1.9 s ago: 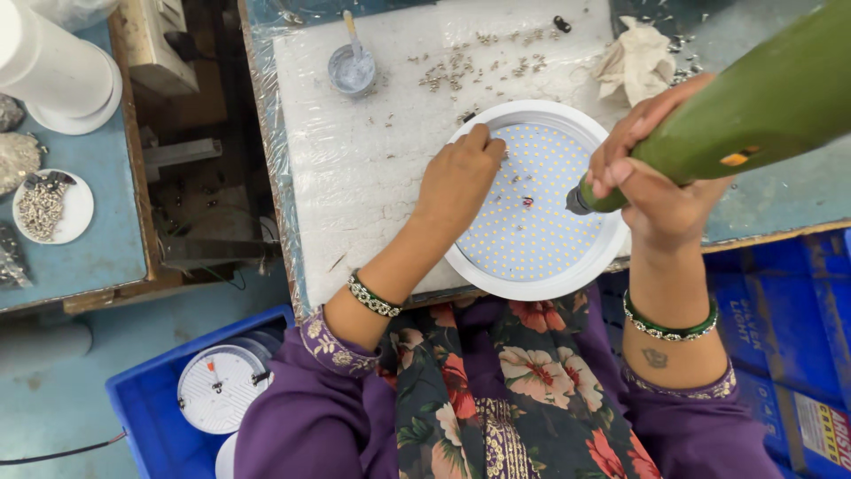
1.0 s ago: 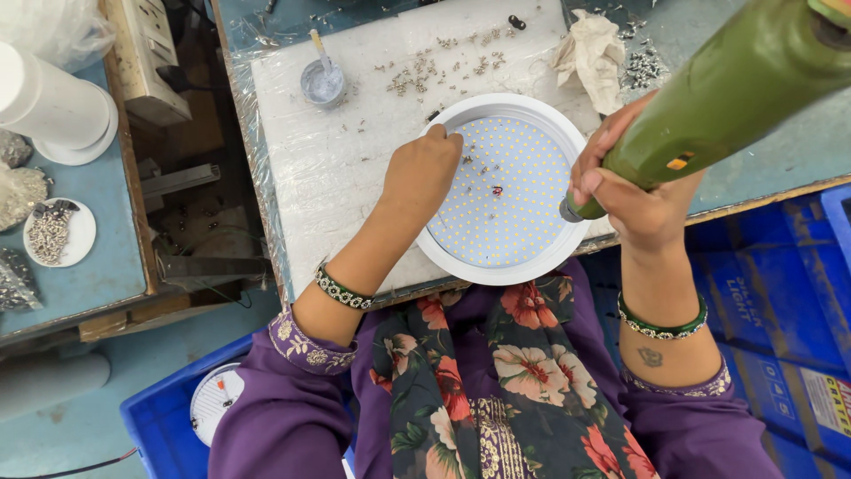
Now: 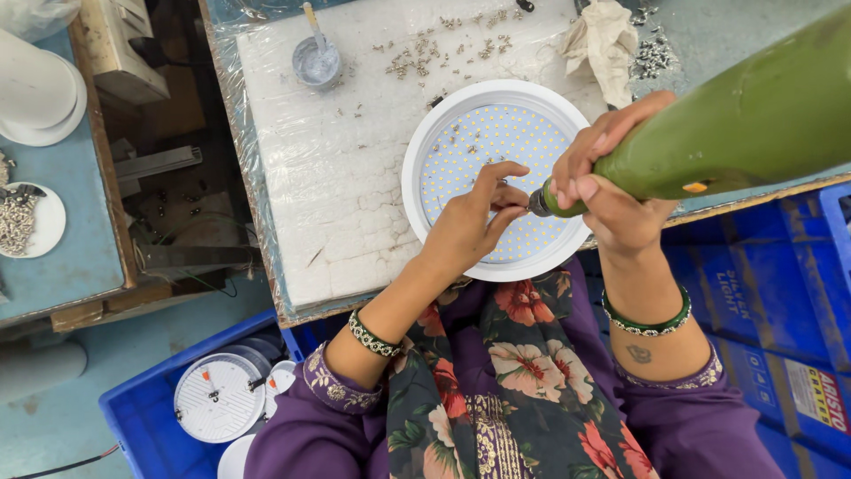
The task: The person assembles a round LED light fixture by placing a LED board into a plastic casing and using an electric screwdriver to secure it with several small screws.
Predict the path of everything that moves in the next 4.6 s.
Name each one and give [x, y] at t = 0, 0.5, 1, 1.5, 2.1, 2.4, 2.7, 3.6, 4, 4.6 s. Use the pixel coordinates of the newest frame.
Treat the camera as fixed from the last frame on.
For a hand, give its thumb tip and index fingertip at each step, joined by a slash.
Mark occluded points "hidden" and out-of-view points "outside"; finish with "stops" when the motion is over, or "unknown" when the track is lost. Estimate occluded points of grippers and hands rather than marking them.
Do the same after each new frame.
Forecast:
green electric screwdriver: [711, 136] [692, 122] [675, 118] [666, 104] [741, 92] [778, 111] [788, 112] [766, 132] [760, 162] [749, 174]
small silver screw: [527, 208] [520, 182] [520, 179] hidden hidden hidden hidden hidden hidden hidden
left hand: [523, 209]/[519, 169] [524, 187]/[532, 143] [525, 184]/[530, 140] [521, 179]/[522, 139] [476, 152]/[471, 142] [529, 183]/[525, 173] [563, 201]/[561, 174] [574, 190]/[584, 148] stops
right hand: [580, 172]/[613, 147] [559, 156]/[596, 133] [552, 149]/[588, 125] [549, 146]/[580, 125] [620, 125]/[648, 113] [659, 141]/[692, 118] [648, 141]/[690, 110] [639, 149]/[677, 126] [639, 164]/[673, 148] [635, 169]/[670, 155]

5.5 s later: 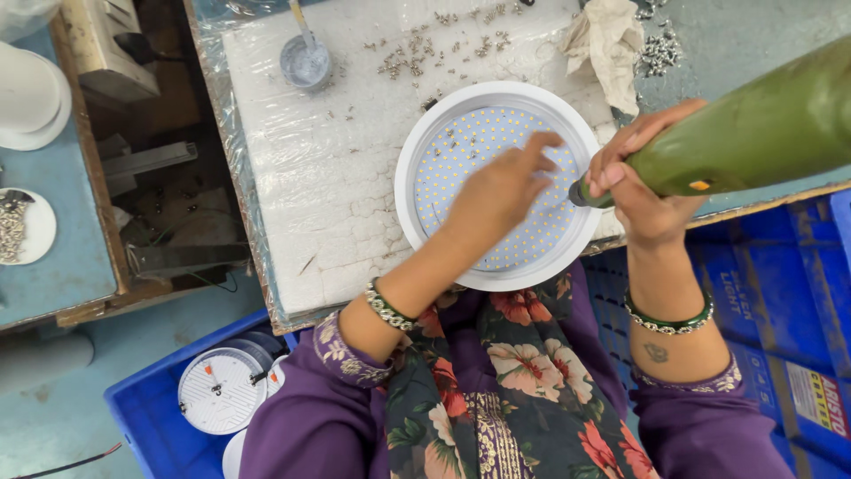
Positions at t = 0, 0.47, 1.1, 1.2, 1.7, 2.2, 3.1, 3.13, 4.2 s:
green electric screwdriver: [731, 140] [718, 112] [727, 102] [722, 104] [687, 42] [639, 6] outside outside [735, 128]
small silver screw: hidden hidden [529, 170] [529, 169] [516, 115] hidden hidden hidden hidden
left hand: [543, 176]/[549, 139] [469, 142]/[471, 129] [516, 170]/[526, 166] [517, 169]/[528, 165] [511, 119]/[513, 96] [497, 89]/[504, 64] [482, 100]/[485, 70] [480, 101]/[483, 72] [495, 213]/[485, 182]
right hand: [608, 158]/[644, 142] [593, 147]/[633, 118] [624, 113]/[669, 79] [623, 113]/[666, 81] [572, 58]/[617, 23] [549, 27]/[582, 2] [514, 27]/[531, 11] [513, 25]/[531, 9] [571, 175]/[607, 144]

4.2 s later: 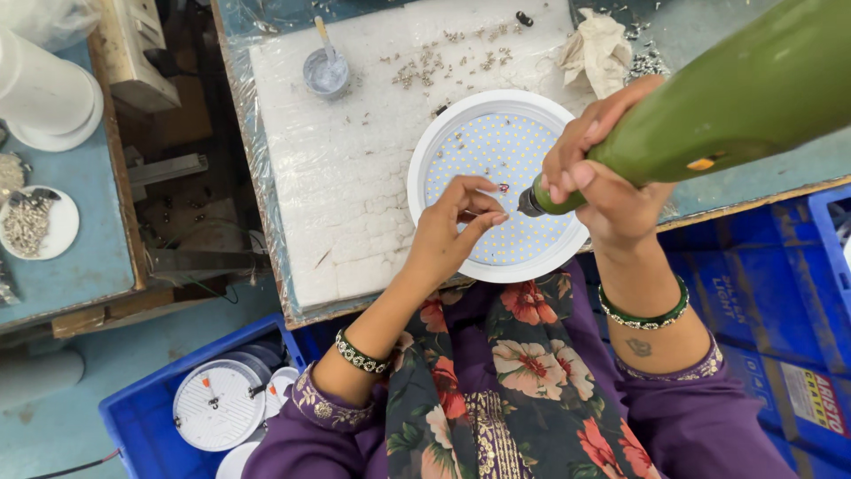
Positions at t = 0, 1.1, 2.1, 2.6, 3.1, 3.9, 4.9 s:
green electric screwdriver: [711, 117] [672, 178] [635, 206] [626, 185] [678, 172] [670, 183] [663, 181]
small silver screw: [508, 216] [503, 234] hidden hidden hidden [502, 244] [509, 249]
left hand: [501, 213]/[491, 186] [498, 234]/[485, 190] [486, 250]/[491, 206] [490, 249]/[497, 204] [479, 253]/[487, 246] [498, 245]/[492, 238] [502, 251]/[498, 248]
right hand: [576, 162]/[605, 137] [539, 212]/[570, 184] [517, 232]/[544, 209] [519, 223]/[544, 199] [551, 210]/[583, 181] [540, 220]/[572, 189] [557, 222]/[578, 190]

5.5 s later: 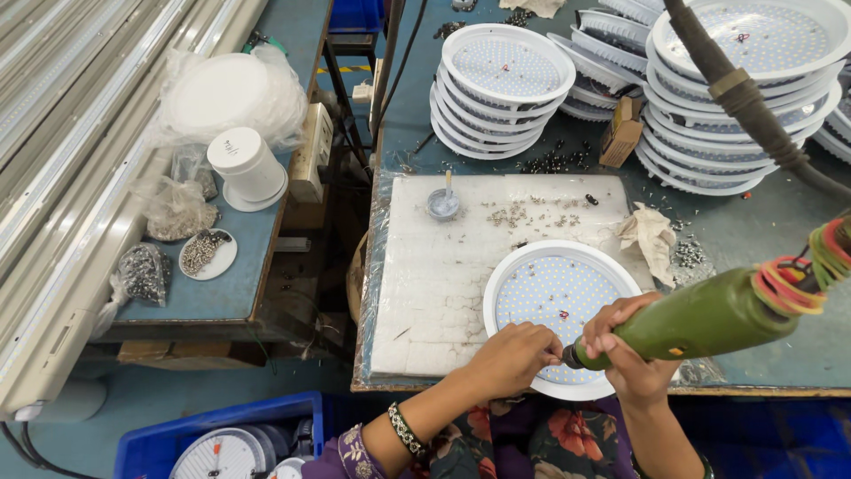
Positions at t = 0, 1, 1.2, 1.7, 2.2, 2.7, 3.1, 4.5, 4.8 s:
green electric screwdriver: [691, 319] [656, 310] [654, 313] [647, 323] [634, 328] [626, 330] [644, 314] [715, 265] [683, 247]
left hand: [557, 362]/[553, 356] [553, 357]/[554, 324] [545, 356]/[552, 324] [536, 356]/[548, 325] [534, 371]/[546, 334] [530, 383]/[541, 329] [533, 385]/[545, 338] [526, 311]/[520, 300] [529, 322]/[517, 294]
right hand: [604, 337]/[622, 318] [588, 327]/[606, 308] [581, 330]/[600, 312] [574, 339]/[593, 319] [563, 342]/[583, 324] [556, 341]/[573, 328] [568, 332]/[589, 314] [619, 290]/[639, 272] [585, 276]/[601, 258]

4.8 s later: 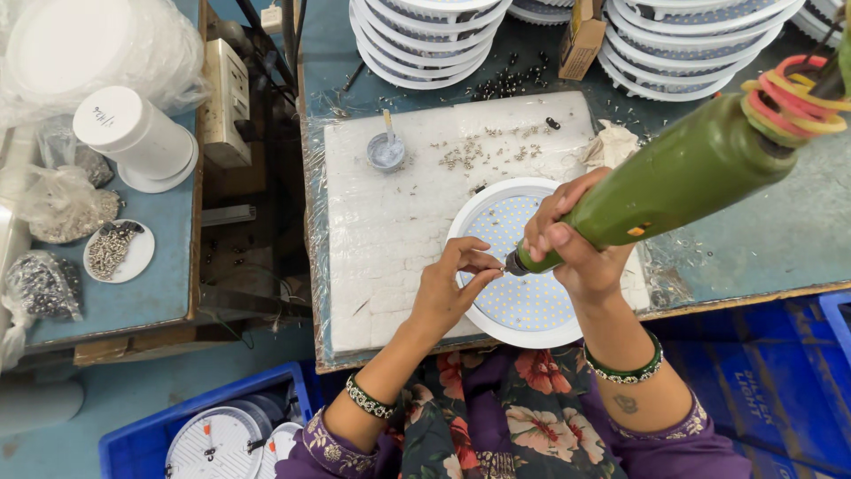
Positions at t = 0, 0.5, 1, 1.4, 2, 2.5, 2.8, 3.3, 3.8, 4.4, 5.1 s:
green electric screwdriver: [665, 184] [653, 185] [649, 189] [579, 173] [548, 178] [542, 182] [540, 183] [528, 177] [526, 177] [508, 216] [763, 173]
small silver screw: [503, 271] [499, 266] [494, 262] [475, 238] hidden hidden hidden hidden hidden hidden hidden
left hand: [496, 273]/[481, 245] [491, 266]/[477, 239] [487, 261]/[474, 234] [474, 241]/[459, 208] [459, 246]/[461, 216] [460, 247]/[462, 216] [459, 247]/[464, 219] [458, 233]/[451, 219] [460, 233]/[457, 225] [457, 232]/[455, 232] [478, 233]/[482, 218]
right hand: [554, 227]/[571, 203] [551, 223]/[567, 200] [537, 222]/[556, 200] [496, 199]/[516, 182] [478, 203]/[493, 190] [475, 206]/[491, 192] [473, 205]/[489, 192] [462, 203]/[477, 191] [461, 204]/[476, 191] [452, 226]/[464, 210] [657, 203]/[686, 191]

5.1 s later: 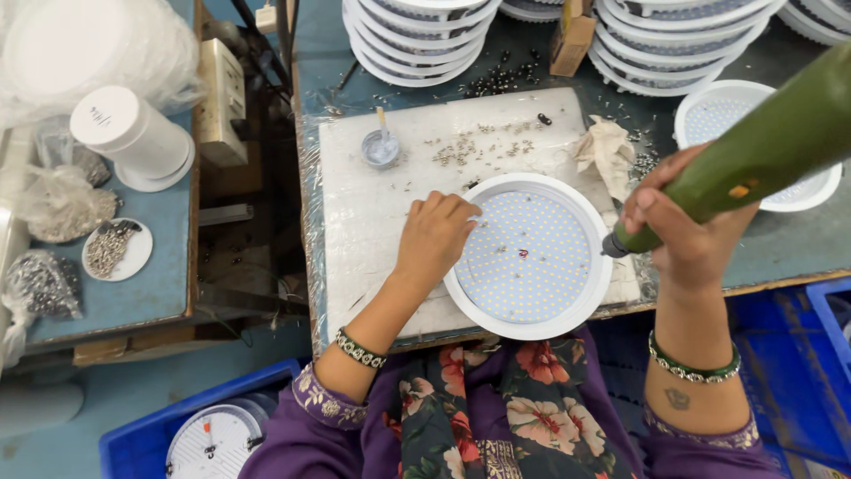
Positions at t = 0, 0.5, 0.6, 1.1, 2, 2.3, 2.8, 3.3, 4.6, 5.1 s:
green electric screwdriver: [738, 162] [741, 184] [737, 178] [740, 188] [714, 190] [716, 186] [697, 179] [689, 174] [697, 166] [681, 154]
left hand: [471, 228]/[474, 214] [479, 232]/[486, 227] [479, 225]/[485, 221] [481, 218]/[487, 215] [515, 245]/[518, 240] [509, 244]/[511, 243] [503, 245]/[509, 241] [501, 211]/[505, 199] [435, 201]/[433, 194] [435, 199]/[433, 192]
right hand: [639, 194]/[666, 181] [638, 219]/[659, 206] [632, 215]/[651, 203] [637, 223]/[658, 206] [631, 221]/[648, 205] [635, 221]/[648, 205] [621, 214]/[634, 201] [617, 210]/[631, 193] [616, 201]/[629, 187] [607, 193]/[621, 175]

